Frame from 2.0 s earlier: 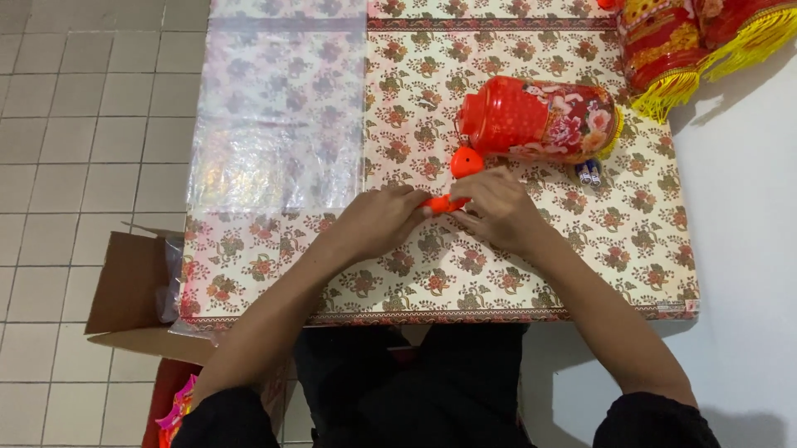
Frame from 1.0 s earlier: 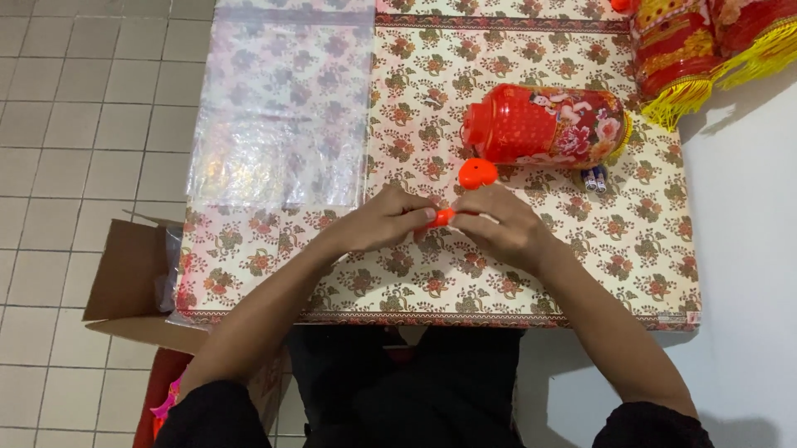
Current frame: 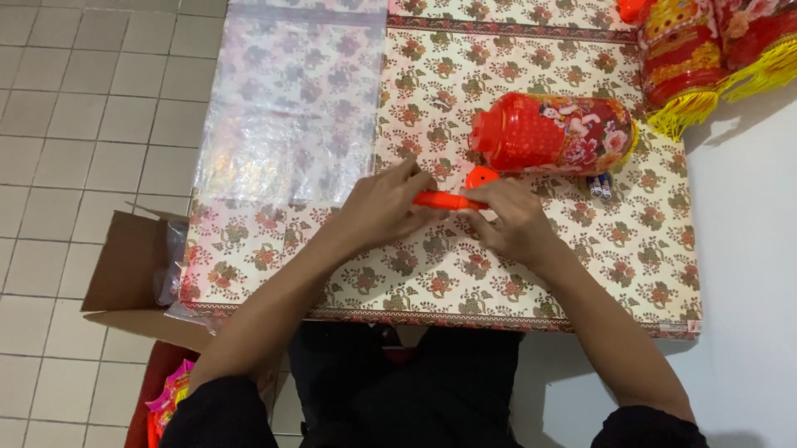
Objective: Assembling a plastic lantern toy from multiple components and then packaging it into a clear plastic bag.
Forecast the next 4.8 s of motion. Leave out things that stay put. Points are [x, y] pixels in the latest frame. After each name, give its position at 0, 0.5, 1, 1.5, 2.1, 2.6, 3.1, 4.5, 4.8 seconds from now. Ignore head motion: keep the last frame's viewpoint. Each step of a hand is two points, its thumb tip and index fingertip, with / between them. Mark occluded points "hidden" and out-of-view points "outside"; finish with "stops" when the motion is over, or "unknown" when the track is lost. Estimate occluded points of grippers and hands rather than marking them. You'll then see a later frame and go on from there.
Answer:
red floral lantern with yellow tassel: [554, 133] [554, 133] [554, 133] [554, 133] [554, 133] [554, 133] [552, 132] [128, 62] [178, 54]
orange lantern handle stick: [433, 199] [431, 207] [432, 205] [440, 205] [441, 204] [431, 190] [402, 151] [87, 116] [127, 94]
clear plastic bag: [294, 102] [294, 102] [294, 102] [294, 102] [294, 102] [294, 102] [294, 102] [332, 76] [415, 58]
left hand: [443, 215]/[433, 194] [448, 226]/[434, 203] [452, 212]/[439, 202] [442, 207]/[431, 198] [443, 217]/[438, 204] [435, 202]/[435, 181] [408, 169]/[413, 155] [95, 131]/[101, 70] [127, 81]/[164, 44]
right hand: [459, 211]/[460, 198] [454, 214]/[457, 200] [452, 214]/[457, 202] [456, 214]/[462, 203] [456, 213]/[460, 199] [467, 214]/[471, 181] [513, 175]/[561, 102] [397, 181]/[396, 185] [475, 125]/[474, 131]

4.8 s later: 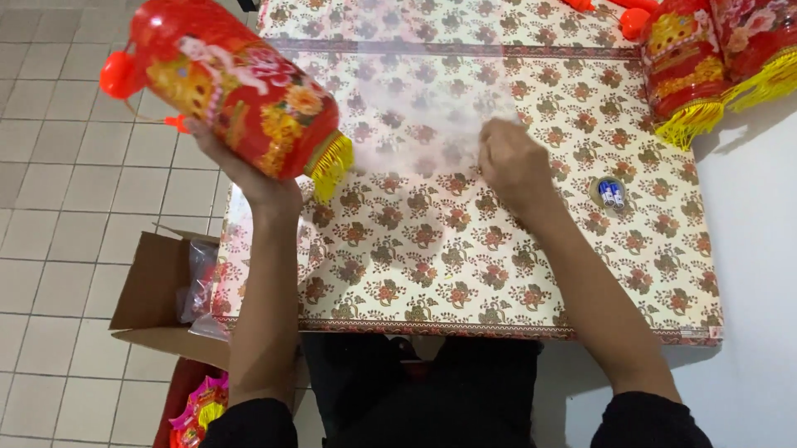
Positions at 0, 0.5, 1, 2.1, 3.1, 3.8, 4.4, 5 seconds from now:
red floral lantern with yellow tassel: [234, 90] [254, 90] [378, 215] [395, 258] [437, 153] [445, 111] [445, 108] [491, 87]
orange lantern handle stick: [184, 124] [193, 113] hidden [402, 205] [390, 168] [387, 151] [402, 160] hidden
clear plastic bag: [430, 81] [402, 84] [435, 73] [446, 102] [432, 96] [447, 87] [443, 88] [490, 115]
left hand: [189, 114]/[213, 80] [194, 111]/[237, 84] [356, 214]/[386, 155] [414, 216]/[398, 150] [416, 223]/[414, 133] [378, 199]/[389, 134] [393, 160]/[382, 173] [441, 221]/[427, 227]
right hand: [488, 141]/[487, 146] [473, 151]/[465, 153] [490, 146]/[493, 144] [487, 135]/[492, 134] [419, 229]/[432, 140] [450, 171]/[460, 145] [459, 162]/[456, 153] [484, 145]/[468, 112]

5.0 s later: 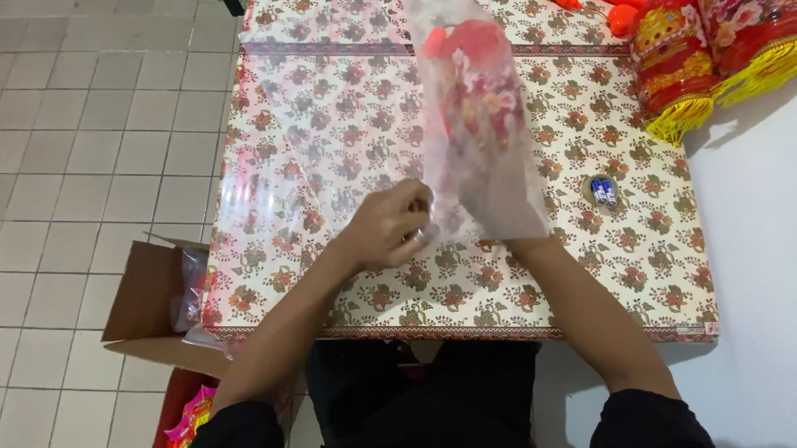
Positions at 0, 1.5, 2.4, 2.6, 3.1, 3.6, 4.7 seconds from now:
red floral lantern with yellow tassel: [479, 90] [446, 93] [423, 117] [421, 121] [422, 119] [425, 131] [412, 152]
orange lantern handle stick: hidden [450, 145] [444, 166] [439, 173] [445, 169] [438, 178] [433, 198]
clear plastic bag: [479, 118] [474, 128] [481, 131] [457, 132] [456, 128] [450, 139] [441, 157]
left hand: [434, 226]/[419, 231] [371, 166]/[376, 112] [386, 156]/[383, 157] [380, 158]/[377, 160] [341, 180]/[369, 168] [326, 176]/[338, 166] [377, 161]/[355, 95]
right hand: [474, 148]/[457, 115] [538, 147]/[529, 147] [654, 79]/[645, 79] [441, 197]/[464, 157] [489, 158]/[498, 150] [489, 149]/[503, 149] [467, 168]/[473, 166]

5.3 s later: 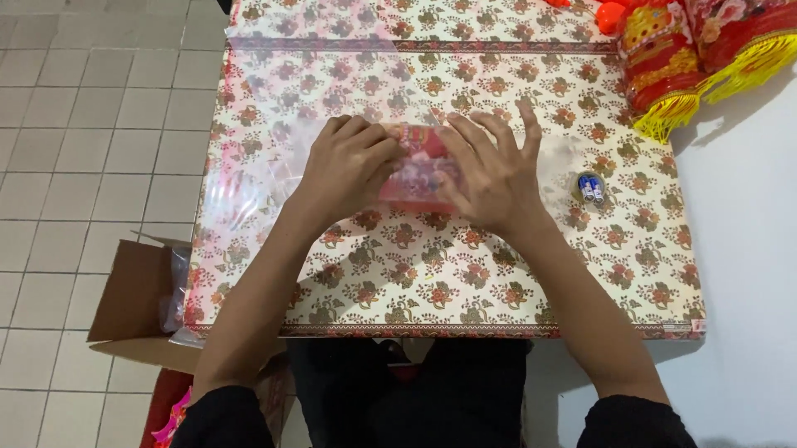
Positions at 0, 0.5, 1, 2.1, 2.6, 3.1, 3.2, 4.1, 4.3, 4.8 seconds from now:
red floral lantern with yellow tassel: [411, 164] [409, 169] [460, 114] [454, 181] [438, 165] [441, 159] [443, 166] [455, 166] [431, 140] [380, 85]
orange lantern handle stick: [417, 207] [422, 212] [505, 148] [491, 207] [487, 193] [500, 169] [505, 171] [513, 147] [489, 101] [417, 72]
clear plastic bag: [423, 168] [424, 172] [532, 70] [530, 105] [447, 152] [444, 159] [446, 166] [455, 176] [430, 156] [366, 124]
left hand: [405, 167]/[396, 161] [433, 175]/[409, 136] [394, 101]/[404, 89] [403, 140]/[429, 157] [379, 140]/[403, 165] [387, 165]/[410, 122] [401, 188]/[417, 124] [418, 170]/[429, 121] [387, 132]/[402, 108] [317, 84]/[318, 123]
right hand: [438, 168]/[441, 132] [443, 161]/[440, 135] [495, 186]/[511, 149] [485, 254]/[461, 170] [539, 97]/[440, 85] [503, 33]/[430, 72] [486, 42]/[425, 78] [525, 115]/[480, 80] [519, 124]/[483, 82] [464, 134]/[450, 127]

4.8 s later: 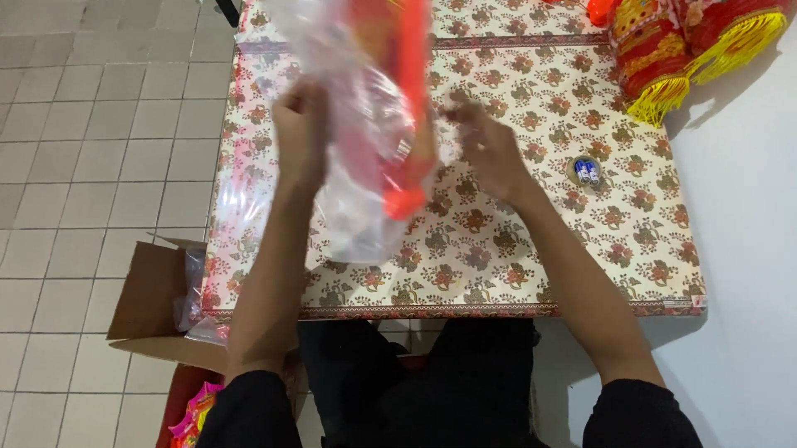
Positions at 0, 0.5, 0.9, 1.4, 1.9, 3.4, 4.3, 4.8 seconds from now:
red floral lantern with yellow tassel: [380, 75] [381, 100] [415, 99] [341, 94] [265, 100] [338, 195] hidden hidden
orange lantern handle stick: [413, 62] [426, 69] [431, 86] [394, 76] hidden hidden hidden hidden
clear plastic bag: [367, 112] [374, 118] [402, 116] [337, 114] [269, 106] [336, 205] hidden hidden
red floral lantern with yellow tassel: [649, 47] [649, 47] [649, 47] [649, 47] hidden hidden [614, 9] [632, 11]
left hand: [322, 76]/[324, 113] [341, 86]/[342, 95] [363, 110]/[375, 107] [286, 90]/[273, 60] [274, 67]/[216, 46] [312, 87]/[318, 79] [407, 173]/[401, 146] [408, 195]/[407, 177]
right hand: [460, 118]/[447, 113] [441, 141]/[431, 135] [428, 159]/[461, 81] [372, 151]/[378, 87] [313, 55]/[325, 36] [352, 235]/[355, 234] outside outside

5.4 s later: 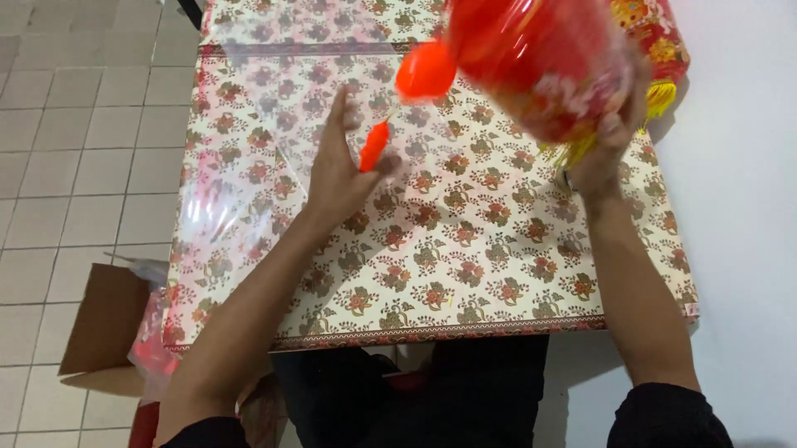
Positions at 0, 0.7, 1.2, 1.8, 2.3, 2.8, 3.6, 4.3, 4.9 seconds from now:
red floral lantern with yellow tassel: [542, 62] [495, 100] [501, 107] stops
orange lantern handle stick: [372, 149] [399, 167] [419, 191] [417, 192] stops
left hand: [393, 152]/[352, 90] [398, 177]/[403, 163] [422, 202]/[420, 181] [417, 208]/[420, 177] [422, 211]/[418, 181] [421, 210]/[420, 183] [414, 194]/[412, 200] [428, 197]/[435, 183] [441, 207]/[434, 185]
right hand: [605, 108]/[627, 43] [544, 108]/[563, 53] [433, 199]/[430, 178] [433, 200]/[433, 179] [436, 200]/[437, 184] [437, 199]/[436, 187] [446, 196]/[443, 200] [437, 212]/[441, 203] [560, 152]/[580, 139]

